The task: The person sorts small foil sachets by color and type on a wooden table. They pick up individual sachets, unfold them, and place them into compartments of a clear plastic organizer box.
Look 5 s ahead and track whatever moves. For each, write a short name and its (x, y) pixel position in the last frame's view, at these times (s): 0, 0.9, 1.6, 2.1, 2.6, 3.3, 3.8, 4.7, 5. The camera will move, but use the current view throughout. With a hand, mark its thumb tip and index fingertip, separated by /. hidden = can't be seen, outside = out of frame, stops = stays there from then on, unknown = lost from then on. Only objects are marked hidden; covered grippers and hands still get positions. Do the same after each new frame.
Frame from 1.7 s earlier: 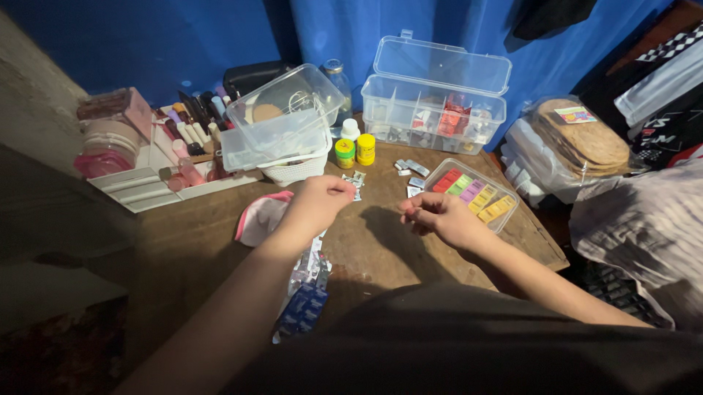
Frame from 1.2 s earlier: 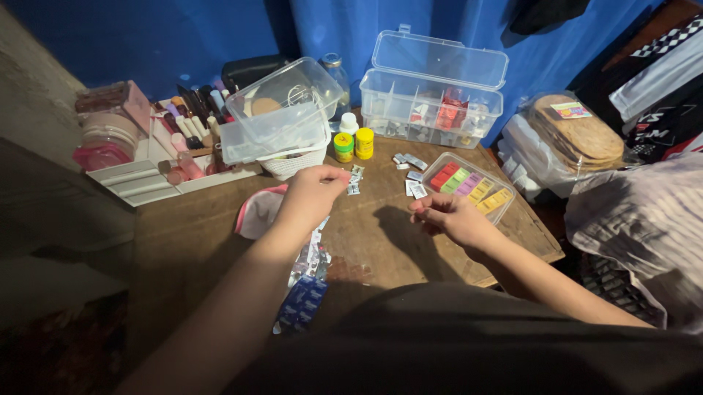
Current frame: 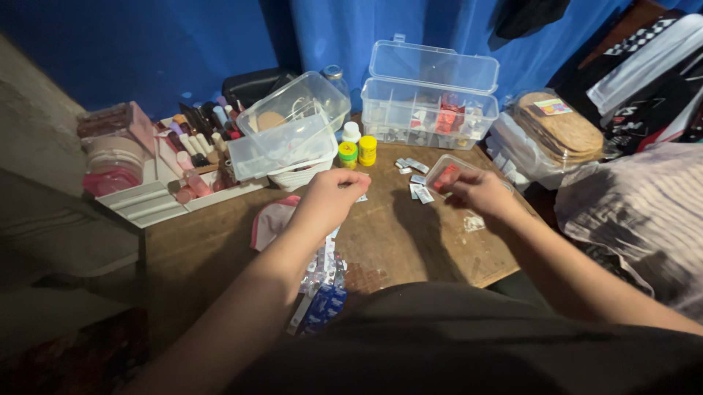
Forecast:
blue blister pack: (324, 308) (324, 308) (324, 308) (338, 294) (338, 295) (344, 276) (381, 247) stops
bunch of silver blister strips: (324, 267) (324, 267) (323, 266) (347, 259) (356, 249) (321, 217) stops
small silver blister piece: hidden hidden hidden (281, 257) (281, 257) (314, 251) (352, 252) (349, 259) (349, 259)
left hand: (367, 183)/(366, 181) (312, 194)/(314, 188) (302, 318)/(302, 245) (335, 290)/(337, 249) (341, 226)/(343, 218) (321, 261)/(320, 250) (366, 243)/(367, 237) (362, 245)/(362, 231) (355, 247)/(358, 236)
right hand: (447, 184)/(444, 187) (400, 216)/(396, 214) (338, 297)/(343, 249) (351, 285)/(352, 249) (374, 256)/(377, 231) (344, 293)/(333, 267) (383, 248)/(381, 227) (426, 229)/(429, 223) (387, 255)/(388, 225)

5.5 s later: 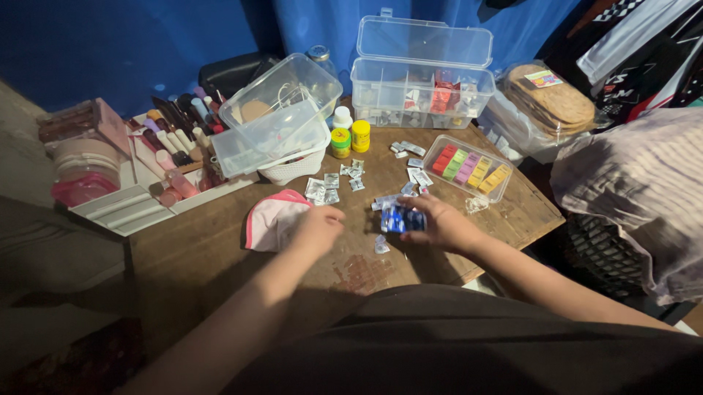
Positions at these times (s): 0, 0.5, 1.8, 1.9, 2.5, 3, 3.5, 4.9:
blue blister pack: (402, 218) (400, 222) (392, 229) stops
left hand: (340, 225)/(341, 217) (331, 236)/(324, 218) (381, 144)/(383, 151) (381, 144)/(383, 151) (392, 144)/(387, 151) (378, 137)/(384, 154) (384, 150)/(380, 162) (383, 146)/(386, 158)
right hand: (402, 241)/(398, 202) (401, 236)/(398, 202) (405, 150)/(397, 145) (406, 149)/(398, 141) (407, 150)/(394, 141) (406, 150)/(395, 141) (405, 147)/(396, 149) (417, 152)/(404, 144)

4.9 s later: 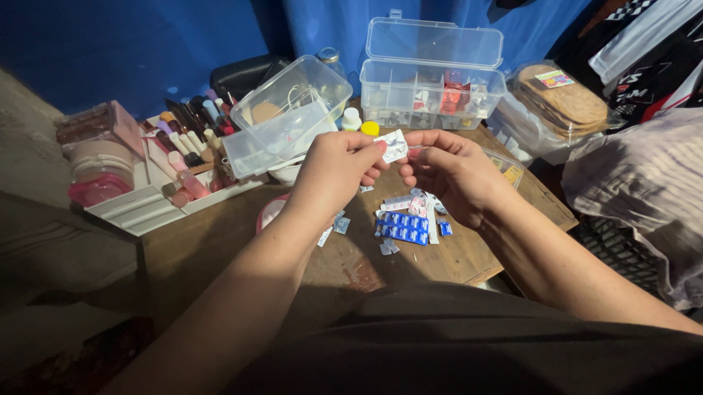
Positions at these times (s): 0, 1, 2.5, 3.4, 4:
left hand: (384, 145)/(388, 158) (382, 144)/(384, 144) (353, 148)/(362, 149) (322, 212)/(320, 206) (301, 223)/(303, 225)
right hand: (419, 151)/(406, 144) (412, 157)/(405, 146) (412, 86)/(413, 68) (402, 191)/(394, 190) (405, 193)/(397, 193)

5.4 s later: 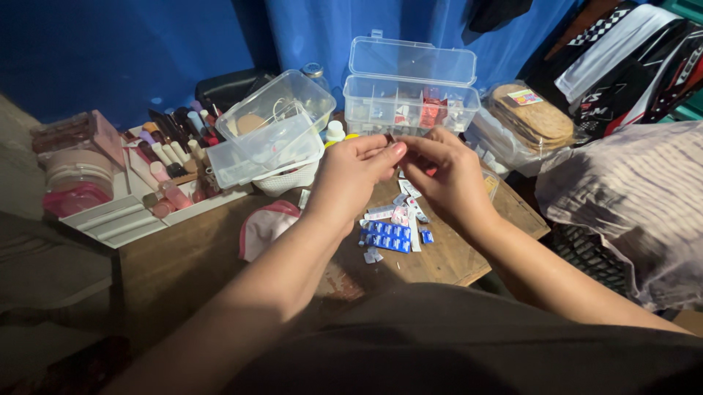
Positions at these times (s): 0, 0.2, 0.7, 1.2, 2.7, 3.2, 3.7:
white foil sachet with blue print: hidden (397, 144) (406, 138) (404, 143) (414, 132) (391, 129) (407, 132)
left hand: (400, 150)/(400, 147) (392, 136)/(399, 143) (394, 132)/(397, 142) (395, 138)/(396, 148) (405, 140)/(406, 146) (397, 153)/(416, 148) (385, 130)/(409, 142)
right hand: (403, 163)/(400, 139) (400, 165)/(397, 136) (421, 143)/(412, 138) (419, 147)/(410, 142) (428, 134)/(415, 137) (431, 121)/(412, 128) (425, 123)/(420, 132)

